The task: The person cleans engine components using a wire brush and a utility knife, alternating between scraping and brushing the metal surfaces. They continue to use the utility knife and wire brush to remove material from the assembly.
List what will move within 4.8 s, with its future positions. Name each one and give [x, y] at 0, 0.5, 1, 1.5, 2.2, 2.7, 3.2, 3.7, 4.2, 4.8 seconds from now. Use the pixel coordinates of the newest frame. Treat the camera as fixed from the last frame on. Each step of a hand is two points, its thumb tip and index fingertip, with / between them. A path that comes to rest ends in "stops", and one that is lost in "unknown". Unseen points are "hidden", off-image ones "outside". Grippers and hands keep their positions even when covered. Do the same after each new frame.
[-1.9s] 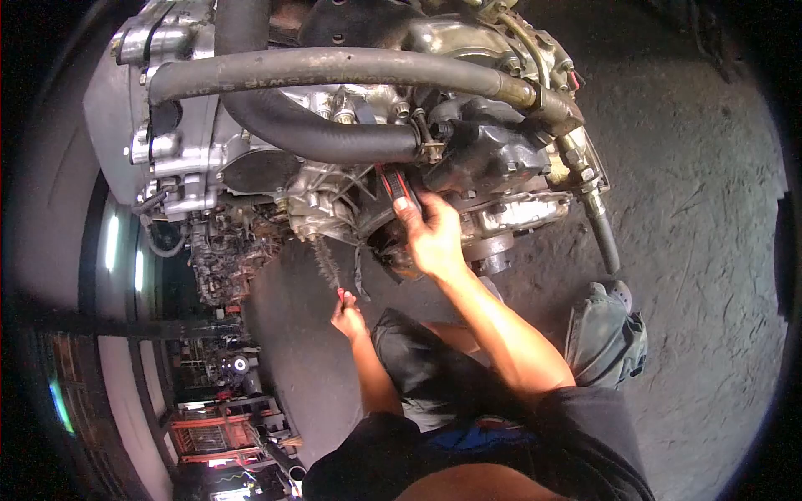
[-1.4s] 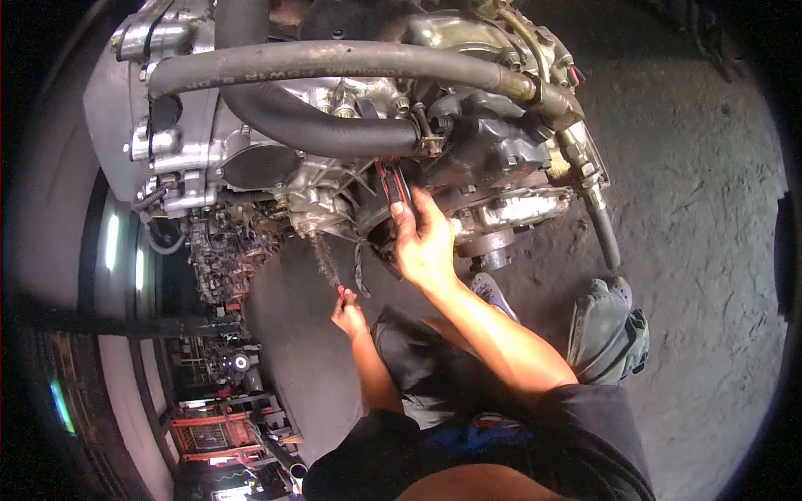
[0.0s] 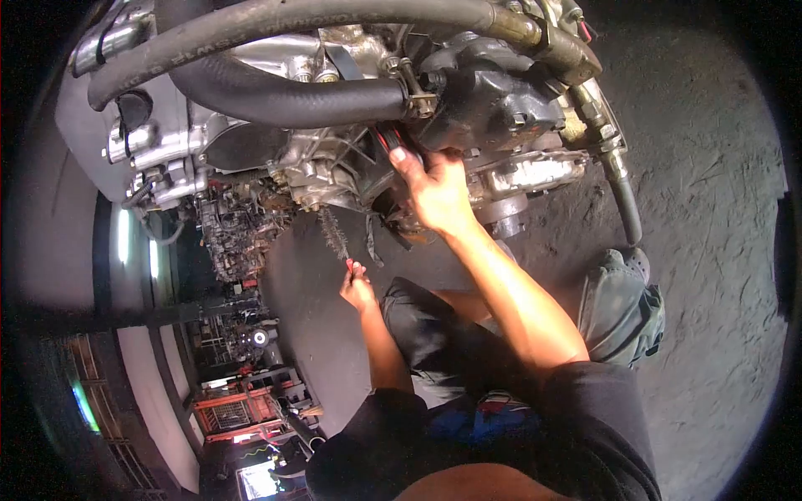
red and black utility knife: [393, 140] [394, 138] [409, 140] [395, 143] [361, 149] [374, 151] [384, 145] [401, 167] [517, 205] [479, 237]
red-handled wire brush: [340, 244] [339, 244] [340, 244] [342, 243] [338, 243] [337, 243] [337, 244] [339, 259] [368, 177] [380, 144]
left hand: [357, 264]/[356, 262] [357, 263]/[357, 262] [356, 262]/[360, 263] [357, 262]/[355, 260] [354, 264]/[356, 262] [356, 264]/[356, 263] [355, 263]/[356, 263] [349, 283]/[356, 280] [378, 221]/[384, 219] [382, 183]/[408, 177]
right hand: [394, 153]/[400, 150] [404, 157]/[407, 152] [419, 158]/[422, 142] [403, 153]/[402, 140] [368, 186]/[383, 141] [383, 180]/[404, 132] [392, 177]/[404, 132] [406, 195]/[417, 149] [524, 247]/[533, 208] [490, 264]/[495, 227]

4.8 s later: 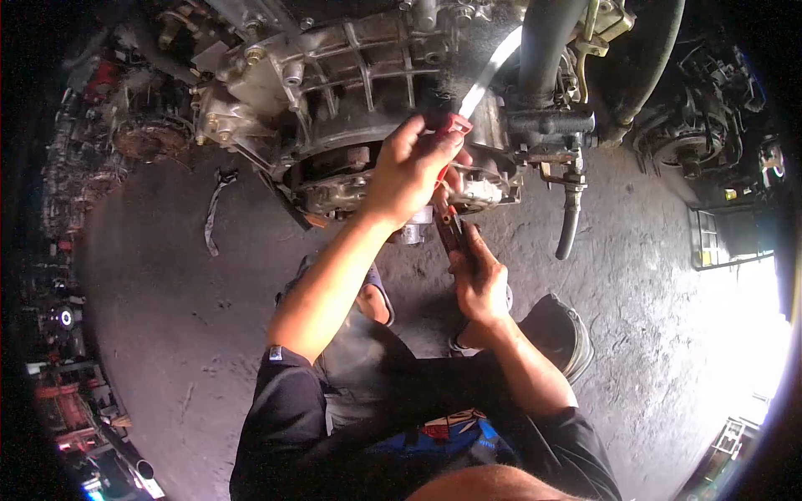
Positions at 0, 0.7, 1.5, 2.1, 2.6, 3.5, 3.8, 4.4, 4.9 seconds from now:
red and black utility knife: [449, 225] [451, 237] [463, 237] [472, 244] [472, 243] [479, 211] [492, 222] stops
red-handled wire brush: [475, 95] [473, 90] [468, 90] [474, 86] [469, 88] [446, 96] [451, 93] [438, 105] [486, 57]
left hand: [453, 127]/[464, 137] [473, 136]/[458, 134] [484, 117]/[459, 129] [483, 124]/[468, 138] [479, 124]/[464, 134] [455, 126]/[445, 144] [462, 134]/[452, 157] [450, 133]/[443, 144] [485, 88]/[482, 114]
right hand: [457, 253]/[468, 220] [456, 257]/[467, 229] [472, 256]/[483, 226] [464, 250]/[469, 226] [465, 250]/[470, 226] [492, 248]/[489, 217] [505, 252]/[501, 226] [505, 258]/[503, 232] [503, 258]/[499, 232]

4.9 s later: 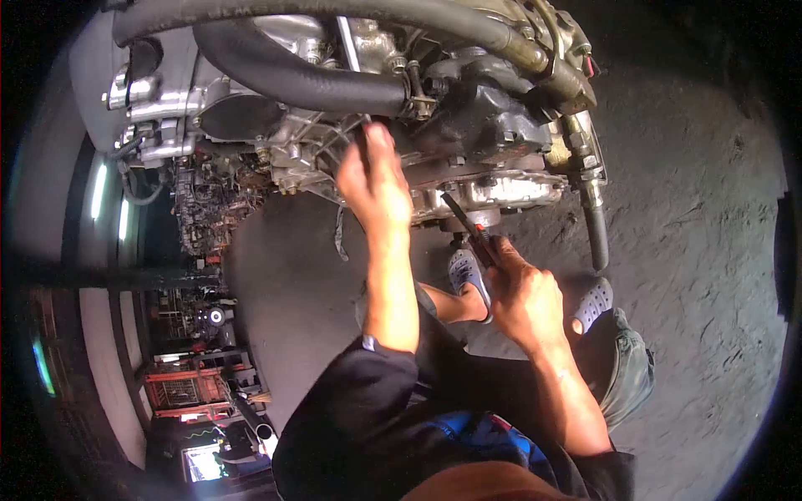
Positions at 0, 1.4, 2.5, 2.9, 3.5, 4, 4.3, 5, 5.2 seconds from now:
red-handled wire brush: [361, 98] [383, 134] [375, 140] [379, 125] [346, 139] [327, 149] [338, 127] [373, 138] [362, 139]
left hand: [372, 129]/[393, 148] [389, 164]/[398, 180] [388, 170]/[401, 183] [398, 145]/[403, 162] [359, 169]/[362, 188] [331, 189]/[327, 206] [338, 160]/[342, 179] [384, 170]/[396, 185] [372, 174]/[380, 188]

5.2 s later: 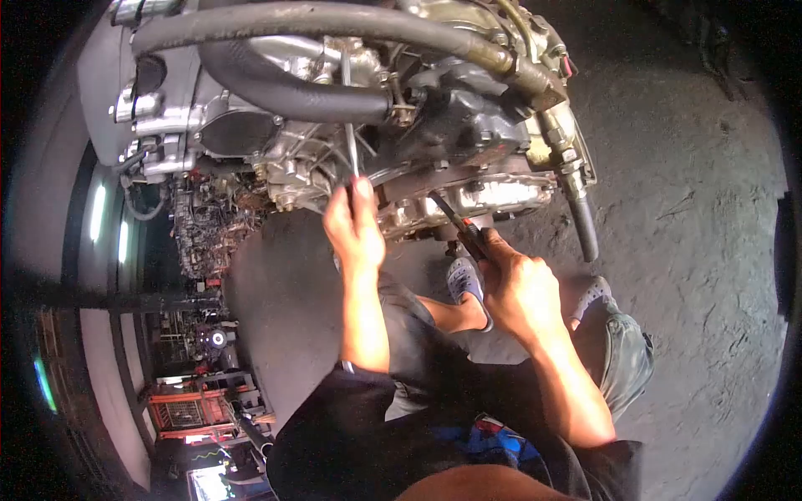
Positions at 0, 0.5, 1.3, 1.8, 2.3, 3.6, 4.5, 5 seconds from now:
red and black utility knife: [470, 238] [462, 242] [404, 237] [386, 263] [377, 277] [421, 223] [373, 145] [375, 145]
red-handled wire brush: [352, 150] [346, 104] [291, 240] [342, 257] [313, 265] [306, 258] [305, 249] [315, 242]
left hand: [363, 182]/[371, 197] [353, 139]/[365, 162] [306, 259]/[324, 264] [341, 292]/[347, 291] [317, 298]/[331, 300] [313, 285]/[327, 287] [317, 267]/[318, 267] [323, 264]/[327, 268]
right hand: [490, 269]/[491, 237] [478, 274]/[478, 239] [399, 291]/[412, 248] [388, 298]/[396, 272] [381, 311]/[386, 291] [425, 263]/[429, 231] [380, 211]/[362, 144] [385, 214]/[365, 145]

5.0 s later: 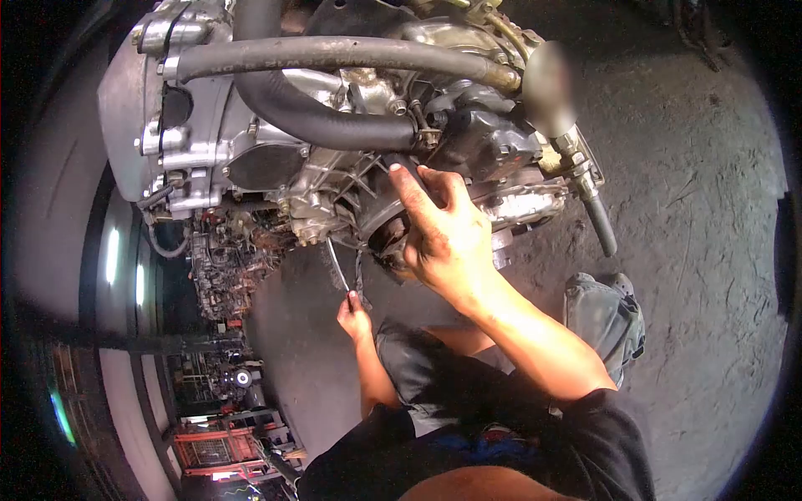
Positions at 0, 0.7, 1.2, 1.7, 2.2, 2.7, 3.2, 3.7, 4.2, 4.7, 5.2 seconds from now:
red and black utility knife: [403, 169] [404, 173] [366, 242] [405, 209] [444, 152] [452, 138] [404, 111] [402, 105] [371, 103] [364, 104] [384, 108]
red-handled wire brush: [341, 273] [341, 274] [327, 288] [210, 277] [193, 75] [165, 233] [198, 219] [316, 280] [323, 272] stops
curved black rubber hose: [298, 119] [298, 119] [298, 119] [298, 119] [309, 122] [243, 163] [286, 121] stops
left hand: [351, 293]/[355, 298] [352, 294]/[357, 299] [353, 301]/[351, 309] [267, 271]/[257, 257] [272, 69]/[248, 66] [248, 152]/[233, 191] [267, 174]/[276, 204] [344, 280]/[346, 294] [354, 279]/[356, 289] stops
right hand: [417, 233]/[396, 169] [407, 233]/[388, 176] [411, 294]/[368, 277] [462, 258]/[441, 250] [502, 207]/[480, 172] [495, 174]/[467, 131] [414, 128]/[413, 88] [422, 124]/[411, 97] [425, 140]/[392, 108] [420, 151]/[387, 113] [431, 131]/[399, 106]

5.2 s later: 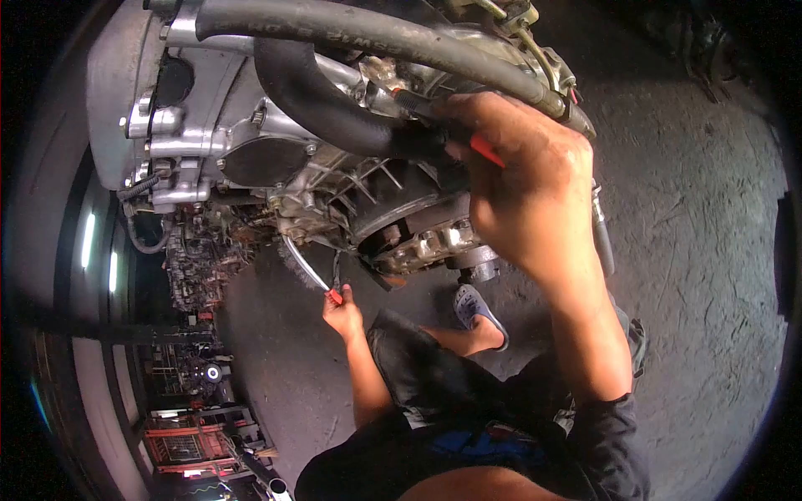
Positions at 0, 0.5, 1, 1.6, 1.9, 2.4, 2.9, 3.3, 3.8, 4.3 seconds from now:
red and black utility knife: [432, 115] [430, 115] [431, 108] [429, 97] [411, 104] [431, 101] [432, 103] [428, 98] [430, 103] [435, 99]
right hand: [478, 148]/[453, 117] [469, 142]/[447, 110] [461, 140]/[449, 106] [468, 153]/[456, 118] [459, 168]/[442, 121] [468, 143]/[468, 122] [472, 157]/[468, 131] [466, 151]/[460, 115] [470, 153]/[467, 129] [475, 146]/[474, 124]

